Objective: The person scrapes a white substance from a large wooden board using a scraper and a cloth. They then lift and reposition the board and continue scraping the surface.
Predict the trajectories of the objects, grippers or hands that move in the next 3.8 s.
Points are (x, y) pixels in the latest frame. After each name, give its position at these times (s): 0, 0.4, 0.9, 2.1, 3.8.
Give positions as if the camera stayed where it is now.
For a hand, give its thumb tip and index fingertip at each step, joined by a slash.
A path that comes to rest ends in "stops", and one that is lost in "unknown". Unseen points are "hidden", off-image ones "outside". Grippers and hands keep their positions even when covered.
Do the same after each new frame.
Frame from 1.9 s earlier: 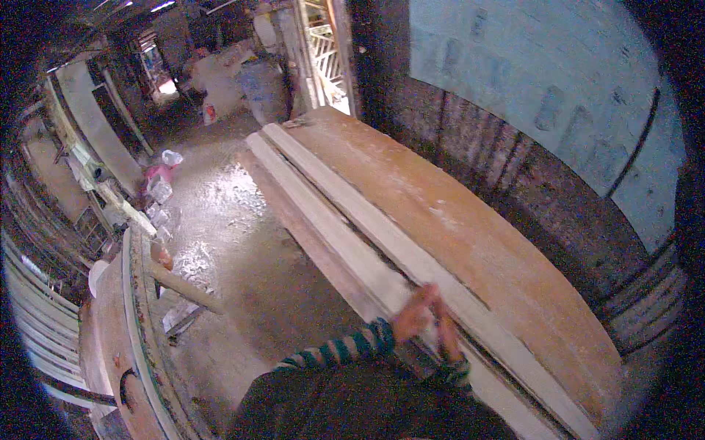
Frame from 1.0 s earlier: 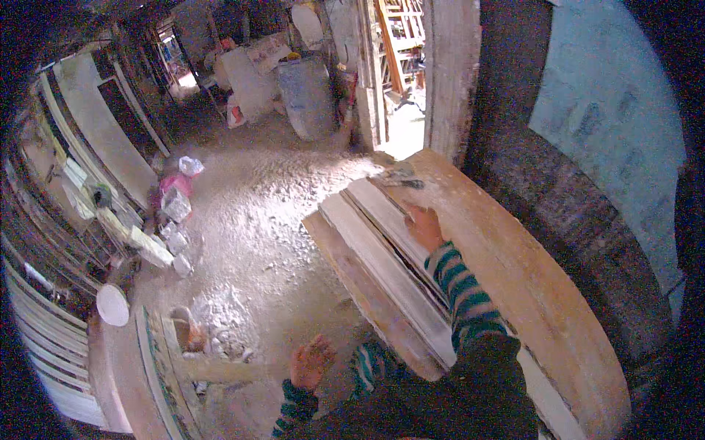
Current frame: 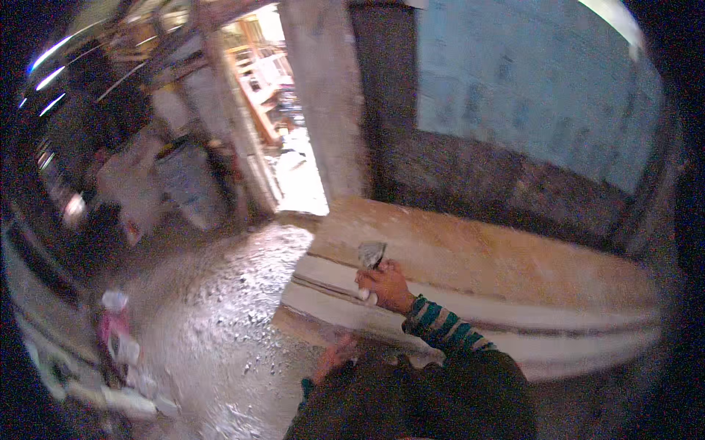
plaster-caked paintbrush: (369, 265) (455, 390) (553, 416) (637, 344) (640, 316)
metal scraper: (377, 265) (458, 402) (551, 426) (626, 397) (637, 288)
left hand: (350, 346)/(352, 338) (441, 386)/(445, 399) (534, 420)/(531, 427) (624, 354)/(624, 354) (635, 327)/(629, 327)
right hand: (368, 291)/(356, 281) (436, 414)/(430, 402) (528, 434)/(533, 426) (616, 405)/(616, 404) (636, 291)/(634, 290)

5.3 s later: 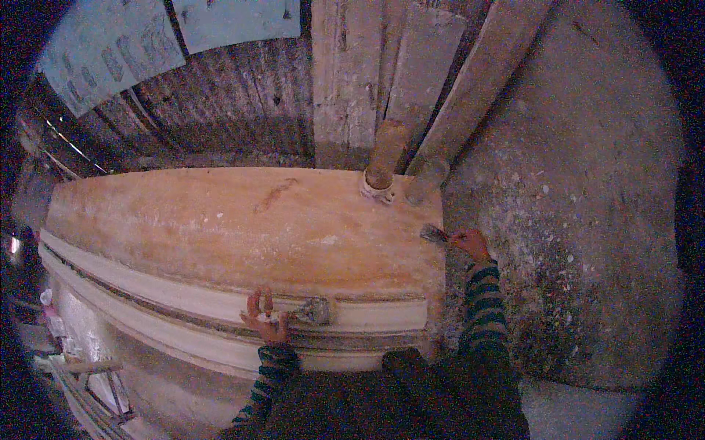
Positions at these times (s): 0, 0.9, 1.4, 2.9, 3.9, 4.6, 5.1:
plaster-caked paintbrush: (304, 312) (306, 307) (307, 305) (379, 258) (312, 220) (263, 231) (259, 243)
metal scraper: (441, 236) (386, 221) (412, 268) (430, 254) (460, 295) (469, 287) (442, 292)
left hand: (286, 311)/(248, 297) (288, 305)/(248, 292) (292, 301)/(280, 291) (374, 264)/(369, 259) (318, 224)/(314, 220) (272, 233)/(269, 228) (266, 241)/(263, 235)
right hand: (447, 243)/(452, 238) (392, 230)/(395, 230) (408, 277)/(415, 270) (431, 264)/(435, 256) (461, 305)/(465, 300) (469, 308)/(475, 298) (451, 314)/(455, 303)

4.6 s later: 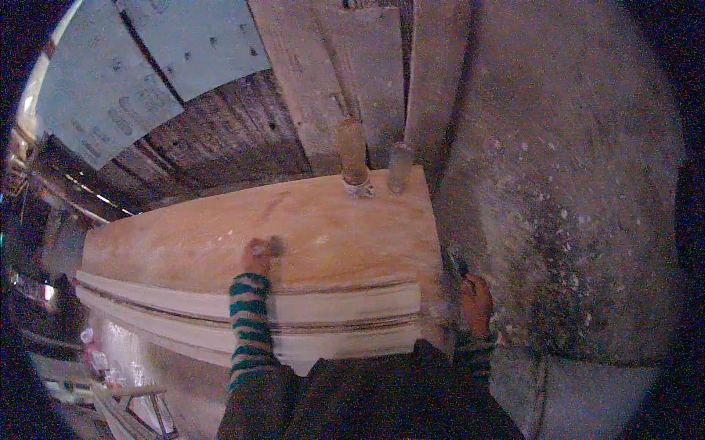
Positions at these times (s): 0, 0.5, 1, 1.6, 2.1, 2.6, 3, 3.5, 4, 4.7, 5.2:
plaster-caked paintbrush: (270, 247) (268, 258) (215, 253) (287, 280) (213, 262) (205, 246) (283, 246) (271, 280) stops
metal scraper: (460, 266) (425, 274) (321, 272) (346, 238) (351, 276) (384, 271) (339, 232) (345, 252) (337, 267) (325, 261) (328, 281)
left hand: (278, 248)/(274, 245) (273, 255)/(270, 251) (211, 260)/(207, 258) (280, 278)/(277, 270) (203, 266)/(201, 263) (206, 255)/(203, 249) (279, 251)/(275, 245) (270, 285)/(265, 283) (269, 288)/(265, 288) (274, 289)/(269, 288) (275, 286)/(270, 286)
right hand: (463, 286)/(469, 276) (437, 294)/(441, 283) (330, 273)/(336, 267) (354, 251)/(362, 249) (360, 291)/(367, 287) (391, 283)/(396, 279) (342, 240)/(354, 243) (347, 261)/(359, 260) (342, 271)/(354, 271) (328, 270)/(341, 270) (334, 286)/(343, 281)

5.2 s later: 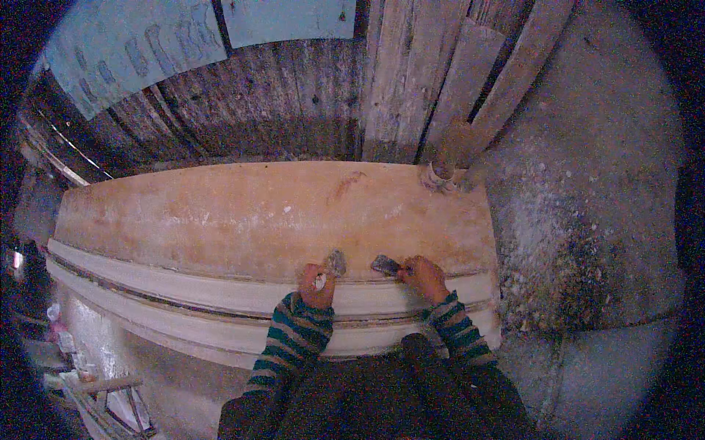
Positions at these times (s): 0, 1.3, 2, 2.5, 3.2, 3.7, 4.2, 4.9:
plaster-caked paintbrush: (332, 267) (355, 264) (338, 214) (430, 227) (442, 220) (286, 198) (342, 251) (389, 175)
metal scraper: (390, 267) (390, 222) (460, 241) (465, 238) (466, 240) (452, 237) (413, 201) (461, 255)
left hand: (330, 271)/(327, 271) (348, 274)/(345, 270) (339, 210)/(334, 209) (421, 227)/(419, 222) (435, 219)/(433, 216) (284, 195)/(282, 195) (337, 258)/(332, 254) (395, 180)/(395, 172)
right hand: (398, 272)/(405, 268) (392, 228)/(400, 229) (465, 256)/(468, 252) (465, 256)/(467, 253) (466, 256)/(468, 252) (457, 247)/(461, 247) (424, 207)/(429, 208) (466, 268)/(468, 266)

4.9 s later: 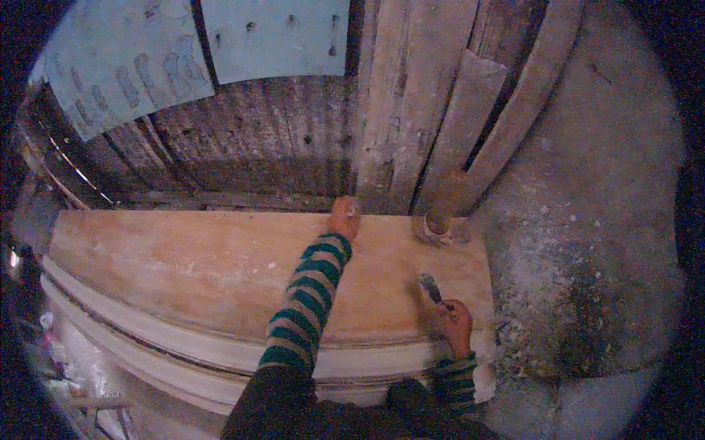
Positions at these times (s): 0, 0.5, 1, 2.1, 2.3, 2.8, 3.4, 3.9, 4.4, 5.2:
plaster-caked paintbrush: (352, 208) (290, 226) (378, 241) (325, 256) (238, 241) (250, 310) (245, 284) (314, 299) (140, 279) (145, 277)
metal scraper: (433, 293) (431, 285) (404, 285) (385, 263) (422, 293) (276, 285) (439, 308) (371, 303) (309, 289) (338, 283)
left hand: (360, 214)/(360, 204) (299, 220)/(294, 216) (375, 241)/(374, 238) (322, 254)/(317, 250) (246, 239)/(241, 236) (248, 305)/(243, 304) (255, 275)/(249, 272) (303, 293)/(301, 284) (142, 275)/(137, 273) (158, 273)/(156, 271)
right hand: (439, 307)/(442, 304) (441, 305)/(445, 300) (414, 302)/(419, 295) (393, 275)/(396, 271) (433, 302)/(435, 299) (286, 289)/(290, 284) (452, 324)/(455, 317) (381, 321)/(386, 314) (322, 298)/(333, 292) (352, 293)/(362, 289)

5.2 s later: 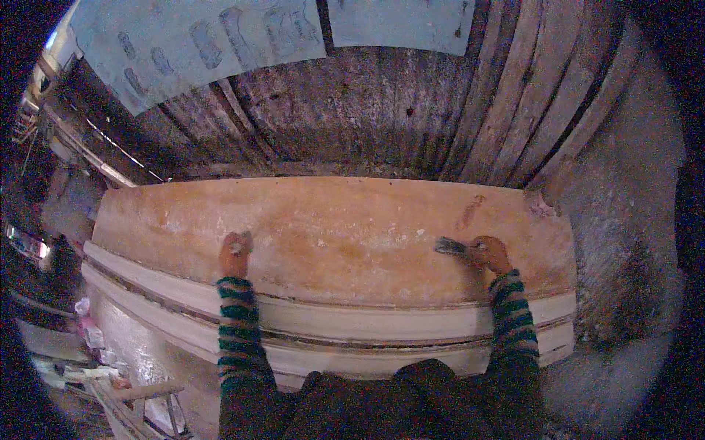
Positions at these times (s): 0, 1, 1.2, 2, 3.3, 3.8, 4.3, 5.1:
plaster-caked paintbrush: (241, 243) (258, 228) (261, 229) (385, 263) (405, 259) (297, 217) (290, 252) (310, 272)
metal scraper: (454, 247) (504, 257) (482, 249) (335, 218) (435, 227) (467, 239) (409, 203) (390, 207)
left hand: (258, 238)/(255, 237) (259, 225)/(255, 225) (267, 225)/(261, 226) (394, 266)/(394, 258) (404, 261)/(402, 255) (297, 217)/(294, 215) (283, 253)/(282, 256) (283, 278)/(287, 276)
right hand: (468, 257)/(473, 253) (513, 268)/(517, 267) (496, 258)/(501, 255) (359, 221)/(365, 214) (447, 236)/(453, 234) (482, 247)/(485, 247) (420, 208)/(429, 207) (404, 210)/(411, 207)

